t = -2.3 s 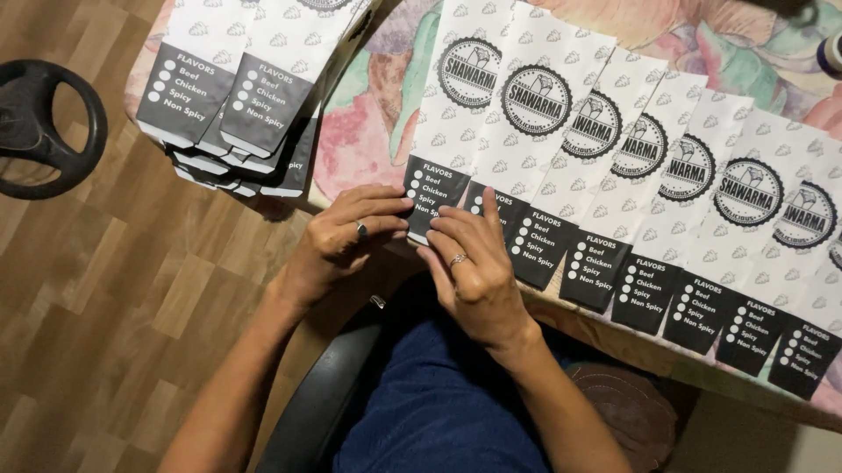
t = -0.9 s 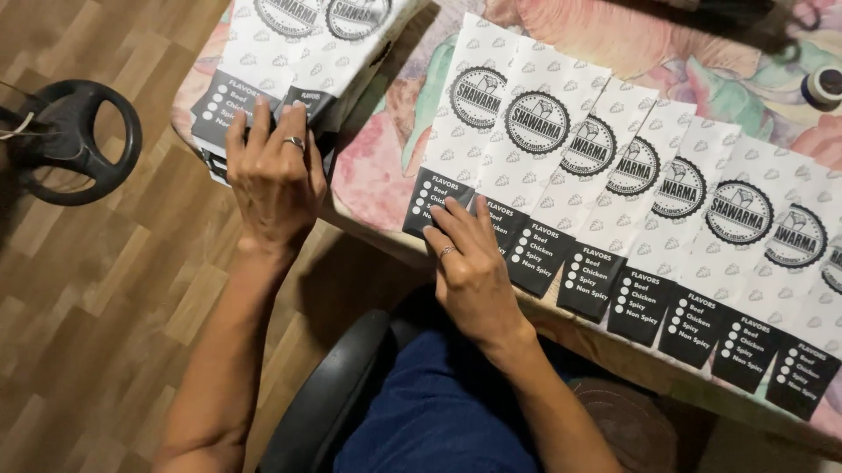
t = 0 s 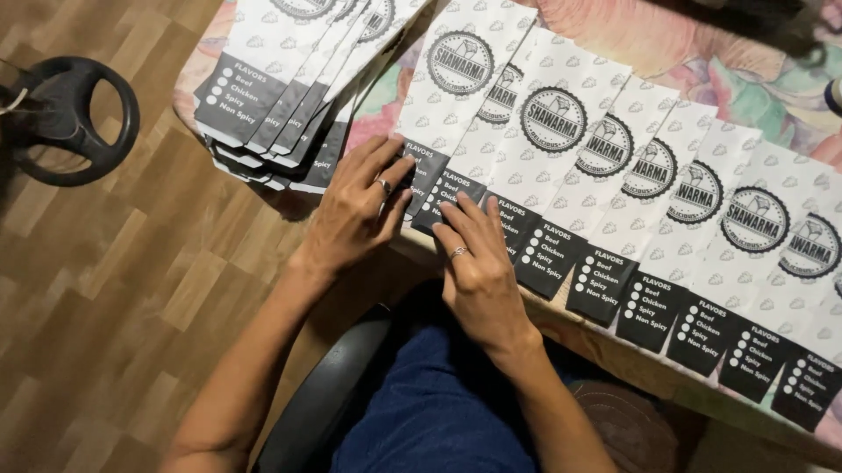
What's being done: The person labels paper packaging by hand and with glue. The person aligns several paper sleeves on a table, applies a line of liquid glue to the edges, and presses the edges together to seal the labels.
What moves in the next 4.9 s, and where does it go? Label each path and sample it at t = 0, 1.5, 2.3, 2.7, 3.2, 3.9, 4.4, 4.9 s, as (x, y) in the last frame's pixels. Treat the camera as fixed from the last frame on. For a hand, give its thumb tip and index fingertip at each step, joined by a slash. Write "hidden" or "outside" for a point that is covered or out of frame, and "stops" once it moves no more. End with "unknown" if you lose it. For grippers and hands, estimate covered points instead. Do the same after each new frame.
black-and-white shawarma paper sleeve: (451, 95) (443, 100) (438, 100) (427, 103) stops
left hand: (413, 189)/(415, 161) (375, 200)/(371, 202) (363, 214)/(392, 186) (388, 207)/(411, 197) (777, 367)/(806, 362) (797, 406)/(806, 389) (777, 408)/(807, 389) (778, 412)/(811, 391)
right hand: (449, 245)/(434, 227) (388, 217)/(397, 222) (394, 213)/(396, 207) (606, 283)/(632, 245) outside outside outside outside

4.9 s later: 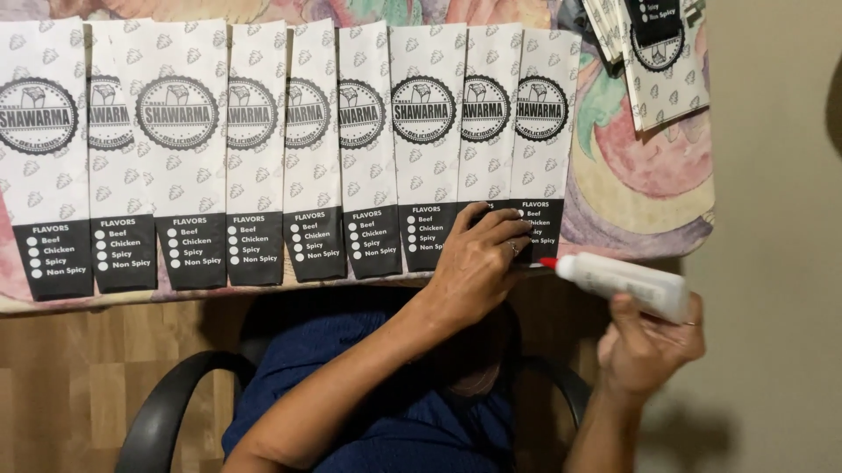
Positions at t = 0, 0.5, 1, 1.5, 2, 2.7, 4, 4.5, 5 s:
white glue bottle with red tip: (624, 285) (654, 293) (633, 288) (641, 290) (587, 284) (587, 284) (598, 298) (502, 285) (518, 287)
left hand: (516, 267)/(527, 238) (532, 258)/(528, 240) (501, 260)/(528, 234) (504, 252)/(527, 235) (471, 257)/(466, 248) (476, 269)/(462, 246) (437, 259)/(453, 238) (411, 273)/(407, 249) (422, 277)/(403, 251)
right hand: (620, 290)/(653, 297) (647, 297)/(680, 311) (625, 293)/(661, 298) (637, 294)/(673, 300) (593, 292)/(624, 282) (588, 291)/(624, 286) (598, 298)/(631, 296) (513, 292)/(545, 283) (528, 292)/(565, 278)

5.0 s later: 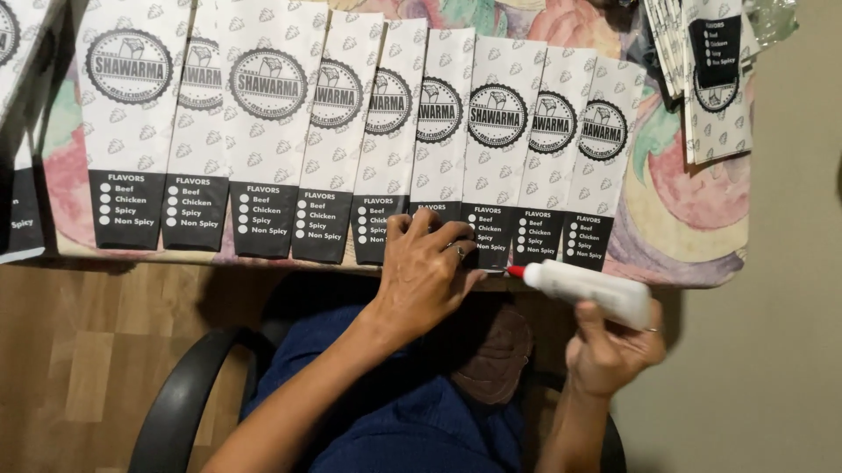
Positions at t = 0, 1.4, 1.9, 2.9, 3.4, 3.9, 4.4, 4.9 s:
white glue bottle with red tip: (588, 290) (517, 280) (529, 280) (535, 287) (441, 266) (487, 272) (443, 274) (441, 262)
left hand: (484, 273)/(470, 246) (416, 261)/(414, 247) (423, 266)/(414, 246) (366, 248)/(373, 238) (355, 270)/(355, 246) (362, 254)/(355, 240) (333, 253)/(354, 241) (288, 247)/(282, 240)
right hand: (583, 300)/(619, 291) (513, 291)/(545, 281) (523, 292)/(559, 283) (536, 300)/(584, 282) (437, 281)/(467, 266) (484, 287)/(528, 267) (441, 285)/(466, 269) (440, 276)/(489, 254)

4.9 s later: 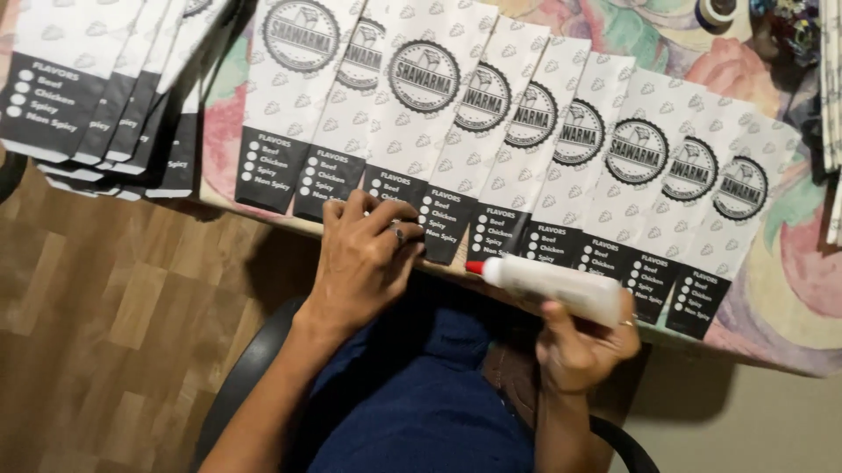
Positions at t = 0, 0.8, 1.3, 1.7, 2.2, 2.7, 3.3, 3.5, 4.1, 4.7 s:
white glue bottle with red tip: (554, 286) (537, 281) (488, 271) (540, 274) (437, 245) (488, 250) (450, 246) (501, 254) (388, 211) (431, 227)
left hand: (419, 240)/(418, 232) (415, 251)/(414, 237) (402, 243)/(415, 240) (378, 233)/(389, 221) (360, 256)/(369, 223) (365, 237)/(366, 220) (346, 225)/(368, 222) (333, 221)/(356, 210) (310, 233)/(310, 204) (310, 222)/(305, 205)
right hand: (552, 300)/(608, 290) (530, 294)/(569, 283) (476, 283)/(512, 268) (534, 286)/(571, 280) (430, 261)/(463, 242) (484, 266)/(521, 249) (445, 260)/(480, 241) (494, 265)/(527, 253) (381, 225)/(407, 205) (422, 242)/(462, 222)

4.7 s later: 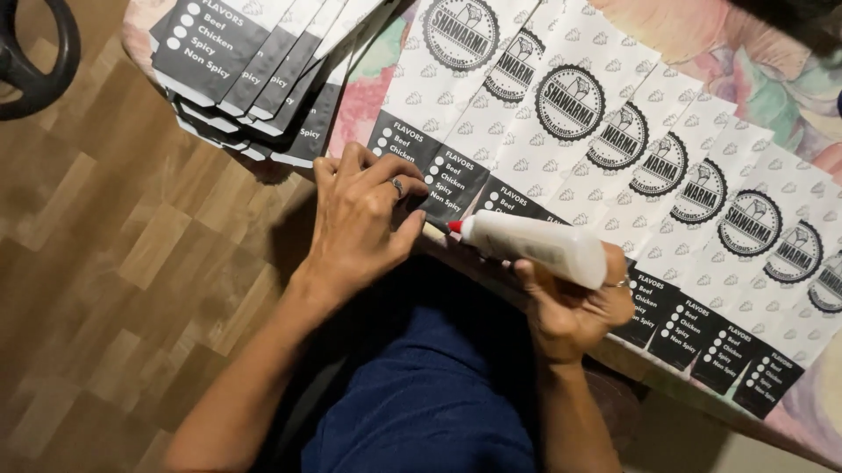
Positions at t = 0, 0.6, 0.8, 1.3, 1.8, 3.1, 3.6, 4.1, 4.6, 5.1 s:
white glue bottle with red tip: (534, 246) (527, 246) (569, 248) (453, 197) (481, 207) (747, 352) outside outside stops
left hand: (419, 214)/(422, 198) (407, 198)/(425, 199) (388, 182)/(401, 180) (367, 200)/(373, 169) (366, 203)/(373, 169) (376, 205)/(396, 177) (717, 421)/(736, 417) (820, 431)/(838, 423) (790, 417)/(788, 411) (778, 400)/(763, 401)
right hand: (520, 258)/(569, 249) (521, 260)/(561, 253) (556, 261)/(601, 255) (437, 212)/(474, 196) (469, 223)/(507, 203) (784, 373)/(787, 349) outside (796, 432)/(828, 428) (807, 426)/(823, 426) (822, 419)/(823, 426)

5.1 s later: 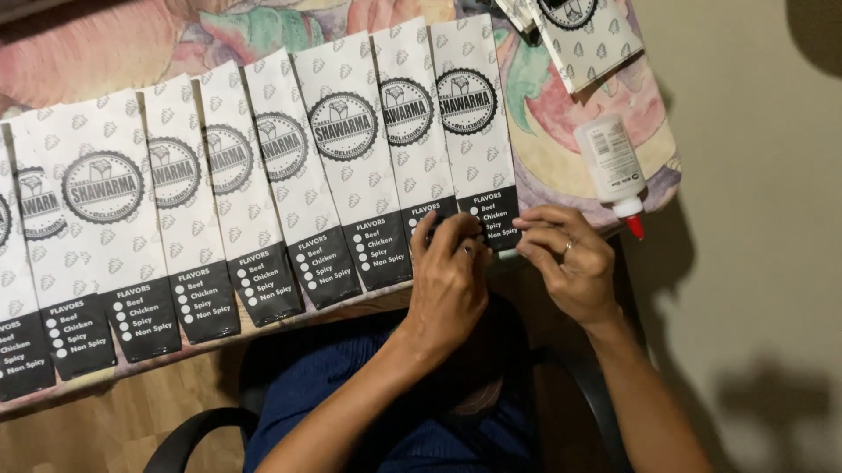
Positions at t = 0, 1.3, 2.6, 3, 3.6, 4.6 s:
left hand: (489, 246)/(479, 258) (484, 259)/(481, 244) (430, 277)/(423, 276) (430, 264)/(422, 273) (440, 264)/(423, 262) (362, 301)/(357, 294)
right hand: (518, 235)/(521, 241) (506, 234)/(523, 231) (453, 266)/(453, 264) (444, 257)/(456, 262) (441, 253)/(449, 247) (391, 298)/(385, 287)

